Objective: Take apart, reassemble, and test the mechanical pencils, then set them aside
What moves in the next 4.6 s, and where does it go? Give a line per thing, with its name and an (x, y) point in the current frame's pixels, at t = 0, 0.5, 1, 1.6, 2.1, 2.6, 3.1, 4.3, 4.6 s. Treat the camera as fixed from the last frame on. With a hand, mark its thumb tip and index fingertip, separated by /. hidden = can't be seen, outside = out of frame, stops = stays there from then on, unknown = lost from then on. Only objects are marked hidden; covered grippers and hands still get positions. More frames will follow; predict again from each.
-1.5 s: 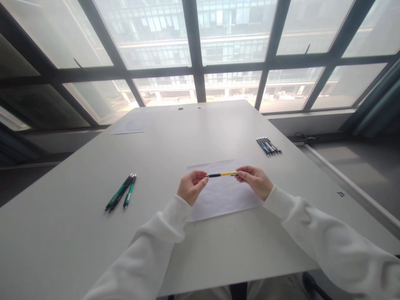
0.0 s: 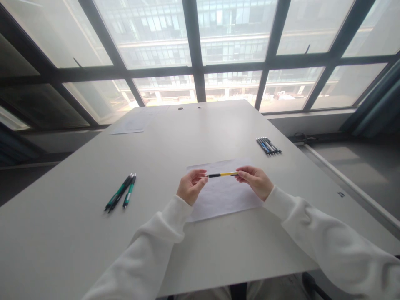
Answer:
thin refill tube: hidden hidden hidden hidden hidden (211, 177) (211, 176) (216, 178) (221, 178)
left hand: (208, 178)/(207, 173) (206, 176)/(208, 178) (207, 177)/(208, 177) (209, 179)/(207, 176) (210, 180)/(210, 177) (209, 181)/(206, 179) (207, 179)/(206, 179) (210, 180)/(209, 181) (212, 180)/(211, 181)
right hand: (240, 173)/(237, 172) (240, 173)/(238, 172) (241, 173)/(237, 172) (241, 173)/(238, 172) (238, 178)/(234, 173) (242, 174)/(238, 172) (243, 173)/(240, 171) (241, 177)/(238, 172) (239, 181)/(232, 178)

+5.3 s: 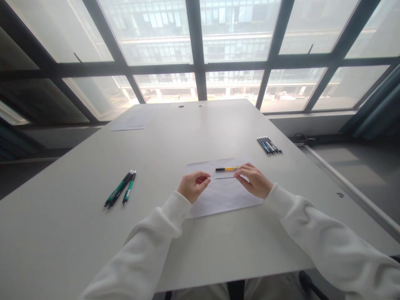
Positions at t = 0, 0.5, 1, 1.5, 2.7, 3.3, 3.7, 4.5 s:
small metal spring: hidden hidden (215, 181) (218, 187) (215, 192) stops
left hand: (211, 181)/(210, 178) (215, 185)/(216, 185) (210, 183)/(212, 184) (215, 188)/(217, 188) (207, 197)/(209, 181) (199, 182)/(201, 178) (202, 185)/(202, 181) (213, 192)/(214, 194)

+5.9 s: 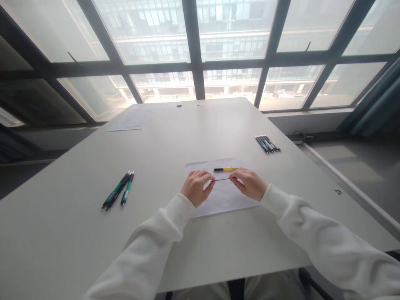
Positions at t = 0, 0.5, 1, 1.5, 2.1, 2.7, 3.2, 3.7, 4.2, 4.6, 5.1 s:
thin refill tube: (223, 179) (226, 174) (225, 176) (224, 177) (223, 179) (221, 180) (219, 175) (218, 175) (207, 170) (204, 169) (207, 177)
left hand: (213, 182)/(215, 183) (208, 182)/(205, 179) (208, 181)/(211, 179) (209, 181)/(212, 180) (211, 182)/(215, 180) (213, 183)/(216, 181) (207, 179)/(210, 179) (207, 179)/(209, 179) (194, 174)/(196, 174) (192, 173)/(194, 173) (203, 180)/(205, 179)
right hand: (233, 179)/(230, 182) (237, 175)/(234, 177) (236, 177)/(233, 178) (235, 178)/(233, 179) (234, 179)/(232, 181) (233, 180)/(231, 182) (242, 168)/(237, 166) (238, 173)/(236, 170) (248, 167)/(243, 166) (248, 166)/(243, 165) (240, 174)/(236, 173)

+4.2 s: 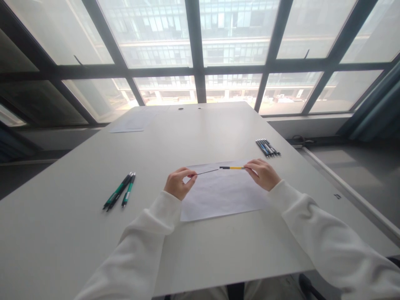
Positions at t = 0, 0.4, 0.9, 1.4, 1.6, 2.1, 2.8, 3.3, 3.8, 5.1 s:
yellow and black mechanical pencil: (234, 167) (233, 168) (225, 176) (222, 178) (223, 178) (225, 176) (224, 178) stops
left hand: (195, 176)/(197, 176) (193, 175)/(195, 175) (203, 182)/(205, 181) (207, 182)/(205, 182) (207, 181)/(206, 183) (207, 182)/(207, 178) (209, 183)/(209, 181) stops
right hand: (248, 170)/(243, 169) (248, 169)/(243, 168) (240, 176)/(236, 175) (239, 178)/(233, 176) (238, 180)/(232, 174) (239, 179)/(234, 176) (238, 180)/(232, 177) (238, 180)/(232, 178) (237, 181)/(231, 179) (233, 185)/(231, 179)

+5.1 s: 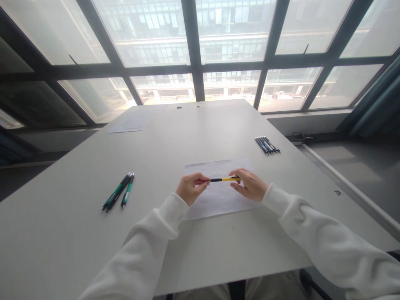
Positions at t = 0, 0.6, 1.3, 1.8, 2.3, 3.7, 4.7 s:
right hand: (233, 183)/(230, 177) (234, 181)/(230, 181) (235, 178)/(234, 175) stops

